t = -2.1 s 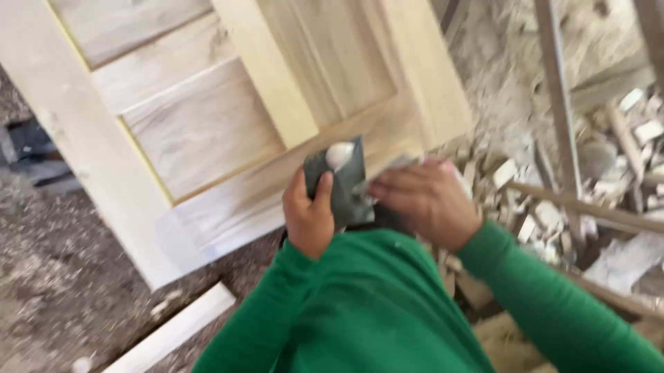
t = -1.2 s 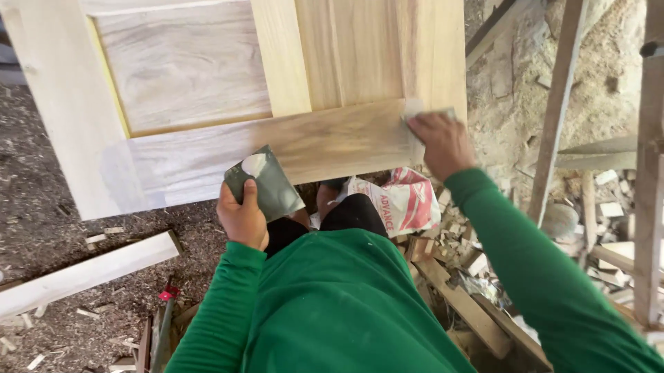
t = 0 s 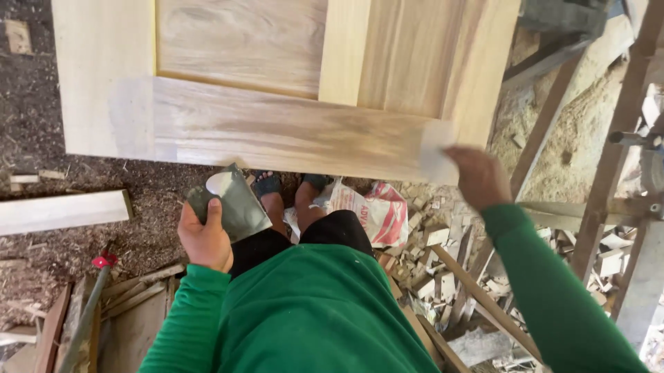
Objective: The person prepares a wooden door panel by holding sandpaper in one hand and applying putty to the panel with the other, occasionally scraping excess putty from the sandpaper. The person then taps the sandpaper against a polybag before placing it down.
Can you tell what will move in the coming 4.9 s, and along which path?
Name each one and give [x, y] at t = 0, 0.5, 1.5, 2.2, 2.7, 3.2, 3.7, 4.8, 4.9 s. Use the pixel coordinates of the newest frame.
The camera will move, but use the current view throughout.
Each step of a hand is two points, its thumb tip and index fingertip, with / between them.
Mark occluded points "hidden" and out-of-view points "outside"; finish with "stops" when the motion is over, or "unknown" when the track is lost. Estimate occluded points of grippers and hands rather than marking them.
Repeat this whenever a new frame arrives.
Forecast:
large dark metal putty plate: [229, 204] [231, 205] [238, 199] [320, 221] [284, 210] [195, 196] [184, 222] [272, 245] [269, 241]
small gray metal putty scraper: [450, 153] [444, 137] [429, 193] [374, 223] [332, 209] [332, 106] [336, 111] [348, 95] [348, 92]
left hand: [215, 200]/[211, 191] [218, 198]/[212, 187] [225, 192]/[222, 181] [298, 205]/[306, 183] [277, 200]/[281, 179] [179, 192]/[178, 180] [169, 222]/[166, 210] [257, 249]/[249, 243] [260, 248]/[253, 242]
right hand: [464, 163]/[440, 149] [443, 153]/[429, 128] [436, 200]/[415, 194] [379, 244]/[367, 236] [344, 244]/[310, 229] [344, 122]/[320, 114] [358, 115]/[331, 121] [372, 107]/[342, 118] [380, 111]/[349, 121]

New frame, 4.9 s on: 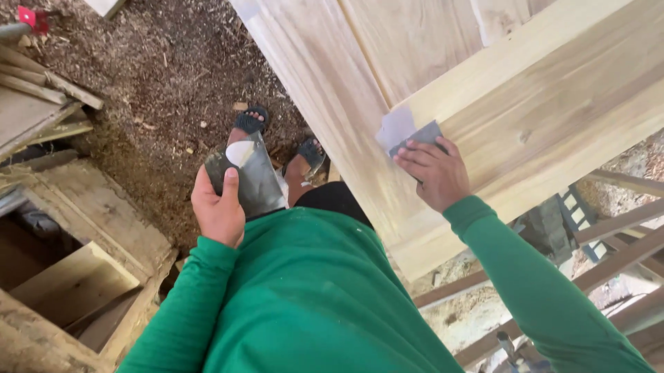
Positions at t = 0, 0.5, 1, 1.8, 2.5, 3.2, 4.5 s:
large dark metal putty plate: [245, 177] [247, 180] [262, 164] [404, 187] [525, 161] outside outside
small gray metal putty scraper: [417, 142] [406, 128] [410, 162] [424, 261] [595, 198] [551, 19] [509, 38]
left hand: [232, 174]/[231, 163] [233, 174]/[230, 159] [244, 150]/[245, 136] [400, 170]/[413, 157] [538, 134]/[543, 124] outside outside
right hand: [421, 177]/[396, 160] [414, 130]/[399, 118] [410, 172]/[393, 159] [402, 292]/[411, 285] [554, 229]/[576, 201] [555, 36]/[549, 15] [519, 52]/[507, 32]

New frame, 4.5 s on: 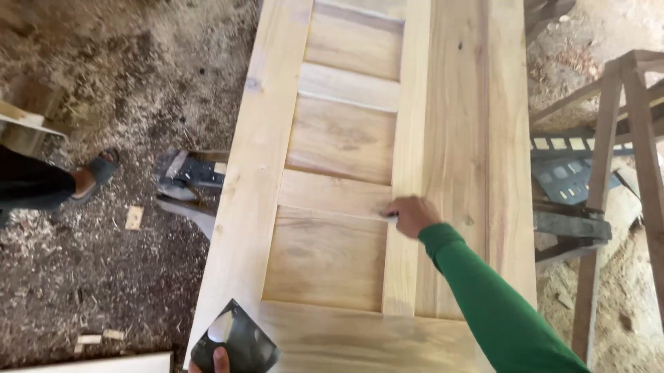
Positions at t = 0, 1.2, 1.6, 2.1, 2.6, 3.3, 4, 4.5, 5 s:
large dark metal putty plate: [234, 340] outside outside [226, 329] [140, 331] [161, 335] [156, 341] [144, 330] [148, 338]
small gray metal putty scraper: [390, 216] [440, 352] outside [346, 325] [281, 177] [274, 207] [275, 187] [264, 194] [277, 193]
left hand: [207, 356]/[201, 344] outside/[380, 354] outside [210, 328]/[206, 317] [123, 327]/[122, 321] [146, 329]/[142, 323] [141, 336]/[143, 329] [130, 327]/[130, 318] [133, 333]/[133, 324]
right hand: [404, 217]/[386, 214] [450, 372]/outside outside [357, 318]/[331, 321] [291, 178]/[272, 169] [278, 225]/[262, 202] [287, 188]/[272, 181] [277, 210]/[258, 190] [289, 200]/[272, 188]

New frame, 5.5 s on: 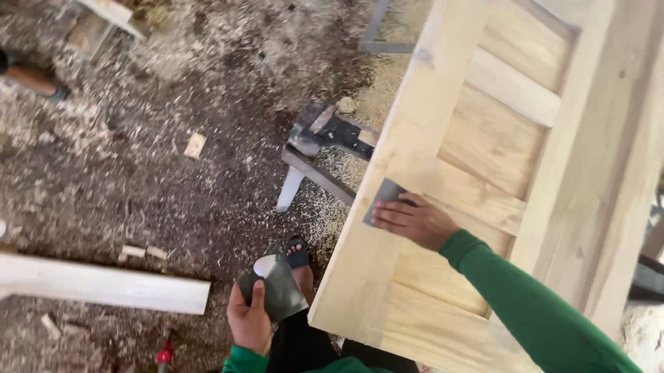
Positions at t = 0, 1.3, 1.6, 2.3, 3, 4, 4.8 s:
large dark metal putty plate: [272, 288] [250, 313] [254, 317] outside outside outside outside
small gray metal putty scraper: [387, 204] [369, 242] [369, 234] [413, 340] outside outside outside
left hand: [257, 283]/[259, 275] [235, 318]/[234, 311] [238, 316]/[237, 306] outside outside outside outside
right hand: [399, 226]/[373, 217] [384, 262]/[354, 258] [387, 243]/[355, 231] outside outside outside outside

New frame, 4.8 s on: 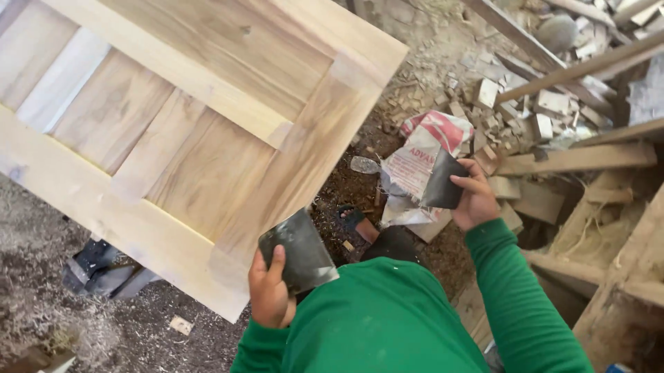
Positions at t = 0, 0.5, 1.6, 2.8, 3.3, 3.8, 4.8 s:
large dark metal putty plate: [298, 252] [368, 301] [349, 332] [302, 356] [331, 346] [311, 351] outside
small gray metal putty scraper: [444, 181] [409, 255] [416, 263] [383, 261] [325, 257] [350, 215] [328, 306]
left hand: [277, 246]/[280, 233] [353, 289]/[356, 271] [336, 337]/[321, 314] [280, 361]/[267, 333] [312, 348]/[306, 323] [293, 359]/[278, 333] outside
right hand: [456, 178]/[461, 162] [427, 209]/[415, 224] [400, 241]/[409, 231] [377, 251]/[377, 227] [311, 212]/[307, 227] [347, 186]/[354, 188] [365, 314]/[329, 313]

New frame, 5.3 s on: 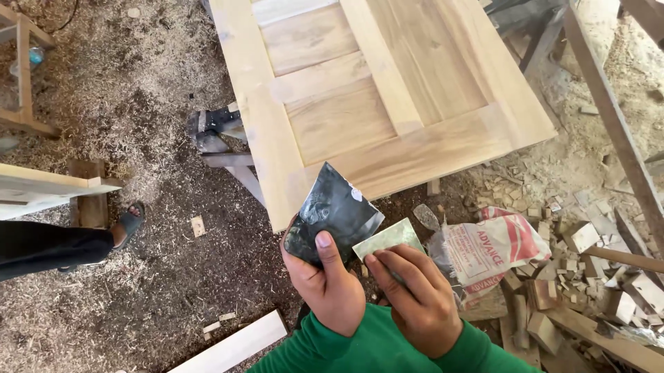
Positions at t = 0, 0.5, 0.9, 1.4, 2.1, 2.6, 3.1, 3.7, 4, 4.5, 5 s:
large dark metal putty plate: [332, 217] [337, 225] [364, 242] [324, 235] [375, 271] [371, 283] [365, 289] [368, 289] [365, 281] [313, 201] [322, 202]
small gray metal putty scraper: [388, 246] [382, 241] [385, 213] [451, 167] [444, 249] [437, 222] [407, 234] [395, 225] [397, 221] [418, 200] [389, 215]
left hand: [320, 236]/[309, 218] [327, 243]/[317, 221] [347, 243]/[345, 223] [309, 236]/[308, 222] [364, 250]/[368, 237] [366, 262]/[376, 248] [361, 273]/[372, 259] [362, 271]/[367, 262] [363, 268]/[366, 255] [302, 211]/[300, 193] [307, 216]/[304, 202]
right hand: [381, 294]/[372, 255] [370, 293]/[368, 256] [386, 264]/[369, 231] [475, 189]/[462, 181] [452, 220]/[461, 225] [451, 271]/[411, 254] [422, 289]/[389, 267] [409, 274]/[377, 249] [413, 274]/[378, 248] [448, 235]/[406, 207] [381, 266]/[366, 228]

